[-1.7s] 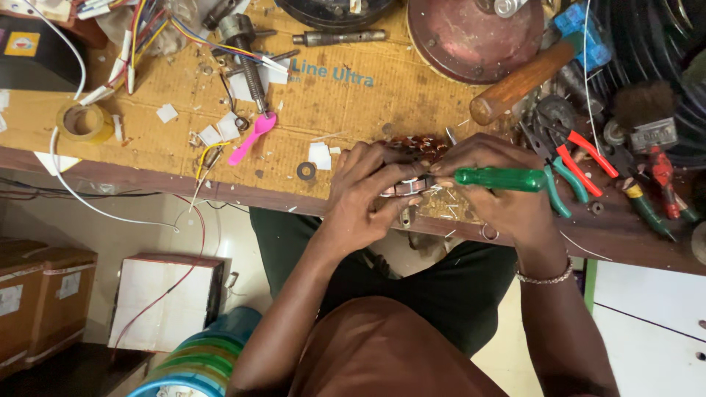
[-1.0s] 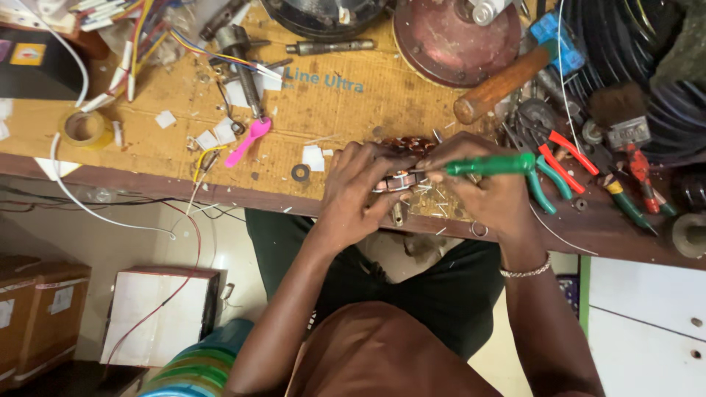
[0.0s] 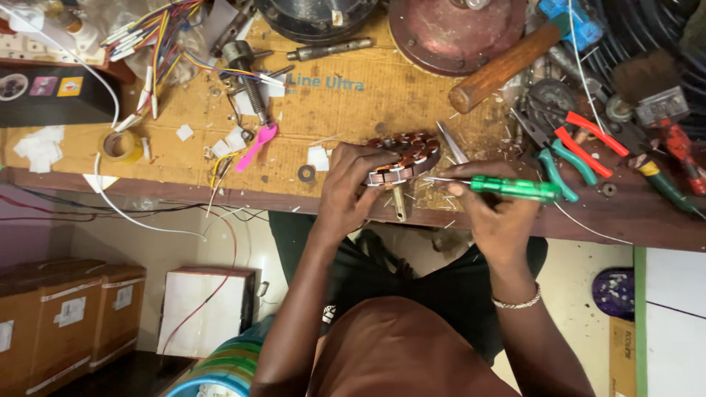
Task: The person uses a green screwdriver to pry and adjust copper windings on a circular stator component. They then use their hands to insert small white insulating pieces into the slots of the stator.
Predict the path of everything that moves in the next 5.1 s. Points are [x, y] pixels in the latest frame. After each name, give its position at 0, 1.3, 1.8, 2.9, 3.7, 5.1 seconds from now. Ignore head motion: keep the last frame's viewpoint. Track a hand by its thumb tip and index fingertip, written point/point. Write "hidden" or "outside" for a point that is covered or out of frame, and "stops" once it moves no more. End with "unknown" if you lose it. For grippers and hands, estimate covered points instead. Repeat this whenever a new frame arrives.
copper-wound stator with shaft: [400, 160] [402, 158] [404, 154] [407, 156] [395, 160] [385, 159]
green screwdriver: [492, 185] [475, 193] [472, 197] [471, 146] [457, 141] [456, 170]
left hand: [386, 185]/[389, 154] [402, 182]/[410, 153] [405, 180]/[412, 149] [401, 184]/[412, 149] [389, 187]/[396, 152] [396, 181]/[391, 151]
right hand: [452, 183]/[464, 175] [437, 183]/[447, 179] [438, 182]/[446, 180] [436, 155]/[437, 147] [425, 155]/[428, 156] [417, 175]/[426, 171]

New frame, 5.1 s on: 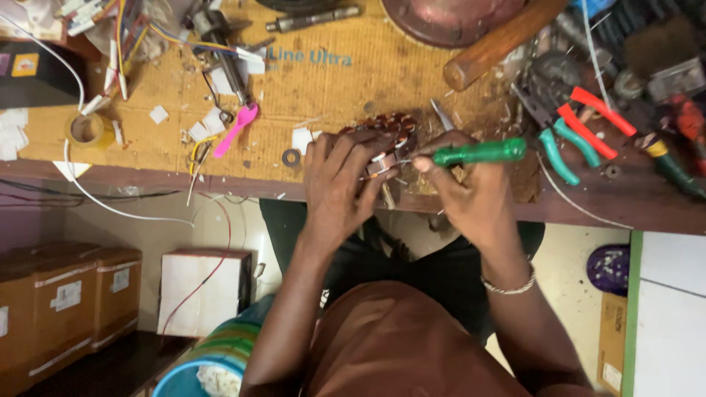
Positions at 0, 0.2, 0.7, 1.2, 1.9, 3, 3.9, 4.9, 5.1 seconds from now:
green screwdriver: [459, 156] [458, 156] [450, 192] [451, 189] [456, 179] [477, 179] [450, 160] [525, 159] [498, 195]
left hand: [393, 169]/[386, 136] [389, 172]/[388, 137] [388, 171]/[389, 134] [382, 172]/[389, 137] [388, 168]/[391, 133] [391, 171]/[400, 134] [388, 171]/[394, 137] [385, 174]/[392, 143] [378, 164]/[374, 135]
right hand: [416, 161]/[426, 156] [418, 164]/[426, 158] [409, 172]/[418, 168] [412, 175]/[421, 171] [417, 167]/[424, 161] [435, 173]/[438, 162] [417, 154]/[416, 144] [472, 150]/[494, 146] [454, 175]/[467, 168]

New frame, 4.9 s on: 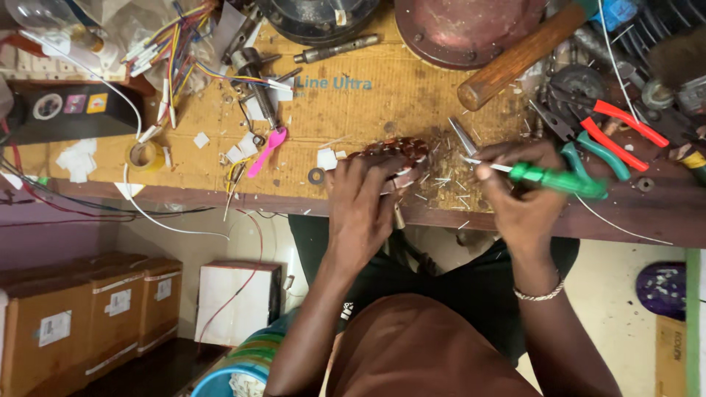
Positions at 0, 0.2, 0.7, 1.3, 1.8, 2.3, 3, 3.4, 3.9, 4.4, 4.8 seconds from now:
green screwdriver: [534, 175] [506, 211] [481, 200] [464, 218] [476, 188] [488, 185] [472, 195] [472, 222] [468, 214] [497, 194] [462, 177]
left hand: [394, 191]/[399, 161] [388, 181]/[382, 154] [401, 194]/[402, 156] [409, 184]/[408, 154] [405, 186]/[407, 158] [407, 187]/[406, 157] [403, 186]/[409, 157] [408, 184]/[408, 158] [405, 189]/[407, 158] stops
right hand: [480, 167]/[502, 163] [462, 191]/[474, 185] [439, 192]/[446, 182] [424, 196]/[438, 193] [433, 186]/[444, 183] [437, 183]/[447, 177] [427, 186]/[436, 180] [431, 200]/[445, 195] [433, 194]/[444, 191] [452, 185]/[462, 179] [428, 177]/[428, 168]

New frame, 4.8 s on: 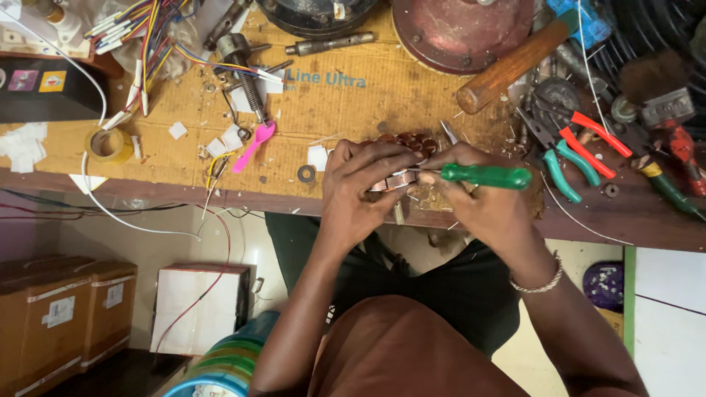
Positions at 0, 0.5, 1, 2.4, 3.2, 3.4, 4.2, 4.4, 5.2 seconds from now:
copper-wound stator with shaft: [399, 163] [396, 161] [391, 159] [412, 153] [408, 154] [408, 152] [405, 153] stops
green screwdriver: [464, 174] [471, 155] [524, 163] [472, 211] [470, 202] [503, 181] [470, 154] [473, 170] [463, 162]
left hand: [409, 186]/[415, 154] [408, 186]/[413, 157] [392, 187]/[397, 153] [414, 180]/[420, 147] [412, 180]/[414, 147] [405, 182]/[407, 142] [409, 185]/[414, 150] stops
right hand: [431, 173]/[432, 164] [423, 161]/[436, 165] [480, 159]/[481, 163] [438, 185]/[454, 183] [437, 190]/[452, 186] [460, 176]/[479, 169] [437, 161]/[450, 148] [433, 166]/[445, 156] [431, 162]/[445, 152]

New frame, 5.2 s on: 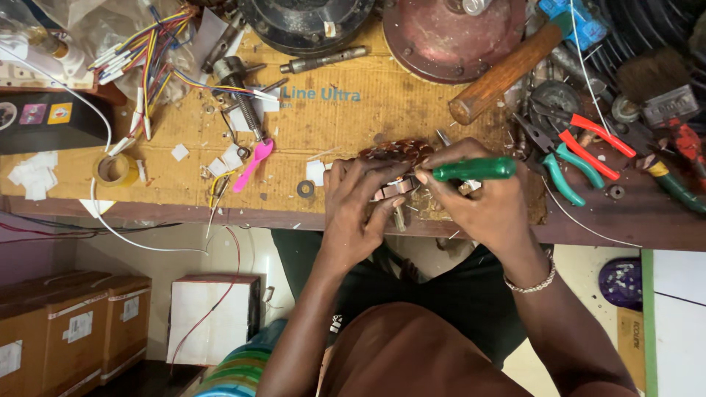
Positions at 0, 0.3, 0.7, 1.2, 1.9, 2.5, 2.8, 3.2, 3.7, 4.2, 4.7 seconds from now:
green screwdriver: [453, 172] [452, 184] [438, 175] [503, 180] [474, 198] [462, 214] [468, 203] [475, 199] [494, 193] [467, 186] [460, 161]
left hand: [401, 200]/[404, 166] [400, 200]/[403, 164] [393, 203]/[394, 168] [408, 197]/[409, 166] [404, 194]/[392, 169] [395, 197]/[397, 163] [388, 200]/[396, 164] [389, 200]/[399, 165] [385, 203]/[391, 156] [388, 206]/[399, 165] [381, 208]/[392, 172]
right hand: [422, 174]/[435, 163] [421, 179]/[431, 171] [416, 175]/[425, 164] [457, 179]/[474, 175] [428, 195]/[442, 188] [417, 204]/[432, 200] [424, 196]/[437, 192] [430, 193]/[444, 189] [443, 187]/[456, 184] [421, 182]/[431, 174] [415, 173]/[427, 161]

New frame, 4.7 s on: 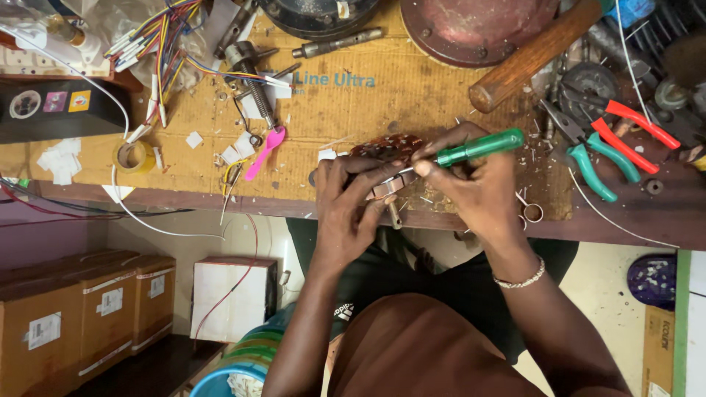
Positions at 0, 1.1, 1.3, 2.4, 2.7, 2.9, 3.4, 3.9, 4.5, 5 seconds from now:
copper-wound stator with shaft: [389, 164] [359, 135] [369, 162] [410, 185] [424, 188] [423, 235] [411, 236] [498, 275] [517, 279] [400, 148]
green screwdriver: [457, 154] [548, 167] [500, 170] [421, 177] stops
left hand: [382, 200]/[394, 165] [322, 140]/[311, 116] [341, 160]/[331, 134] [436, 218]/[394, 190] [468, 294]/[430, 231] [391, 272]/[350, 192] [376, 243]/[362, 194] [396, 183]/[382, 155] [344, 152]/[331, 133] [330, 279]/[329, 272]
right hand: [418, 165]/[431, 153] [508, 168]/[518, 160] [481, 190]/[483, 172] [449, 194]/[453, 181] [464, 179]/[464, 167] [459, 209]/[460, 183] [445, 210]/[440, 170] [541, 251]/[535, 201] [558, 261]/[576, 224] [407, 140]/[409, 103]

